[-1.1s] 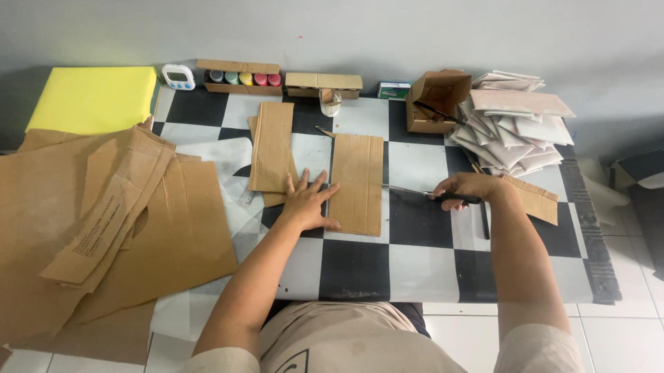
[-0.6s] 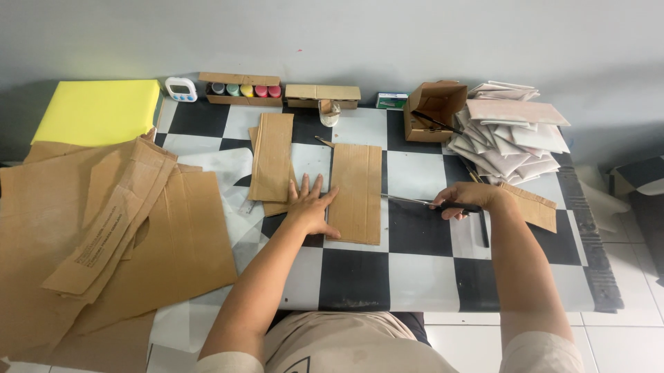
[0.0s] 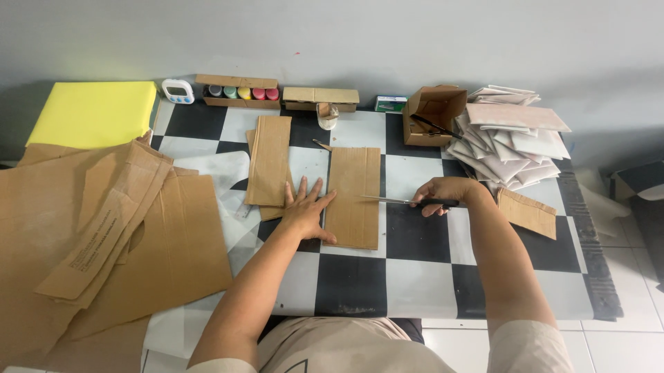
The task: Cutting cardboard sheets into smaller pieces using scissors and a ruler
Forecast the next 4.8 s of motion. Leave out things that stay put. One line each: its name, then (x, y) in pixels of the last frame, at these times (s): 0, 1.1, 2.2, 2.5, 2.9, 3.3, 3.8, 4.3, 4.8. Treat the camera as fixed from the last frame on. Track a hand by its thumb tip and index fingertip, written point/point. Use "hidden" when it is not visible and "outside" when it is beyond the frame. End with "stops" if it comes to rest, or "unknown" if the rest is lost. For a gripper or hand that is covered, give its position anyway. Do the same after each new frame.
black-handled scissors: (413, 202) (408, 201) (401, 200) (397, 197) (397, 193) (370, 180) stops
wide brown cardboard piece: (353, 197) (354, 188) (353, 184) (353, 184) (356, 166) (351, 122) (353, 126) (361, 130) (362, 136)
left hand: (337, 245)/(334, 192) (337, 241)/(334, 189) (337, 241)/(333, 189) (337, 241)/(333, 188) (341, 218)/(320, 166) (334, 162)/(312, 150) (333, 163)/(319, 151) (340, 168)/(325, 154) (342, 173)/(327, 158)
right hand: (425, 219)/(413, 207) (419, 217)/(409, 209) (413, 216)/(406, 210) (406, 215)/(400, 206) (403, 213)/(398, 203) (361, 198)/(364, 185) (355, 199)/(362, 187) (357, 194)/(362, 183) (357, 193)/(365, 190)

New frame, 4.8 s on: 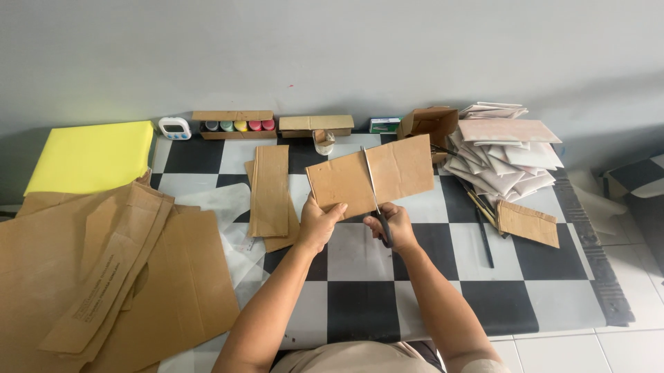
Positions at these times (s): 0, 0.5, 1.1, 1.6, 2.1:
black-handled scissors: (378, 204) (411, 203) (399, 187) (409, 192) (437, 205)
wide brown cardboard piece: (370, 176) (287, 185) (288, 197) (288, 197) hidden
square brown cardboard piece: hidden (383, 185) (373, 182) (279, 194) (289, 187)
narrow brown cardboard strip: (269, 191) (269, 191) (269, 191) (269, 191) (270, 165)
brown cardboard strip: (289, 223) (289, 223) (289, 223) (289, 223) (284, 240)
left hand: (348, 203)/(332, 189) (302, 192)/(279, 172) (357, 198)/(357, 195) (277, 201)/(241, 194) (284, 198)/(270, 191)
right hand: (363, 220)/(370, 215) (400, 222)/(399, 213) (386, 207)/(399, 193) (420, 213)/(422, 190) (450, 228)/(448, 205)

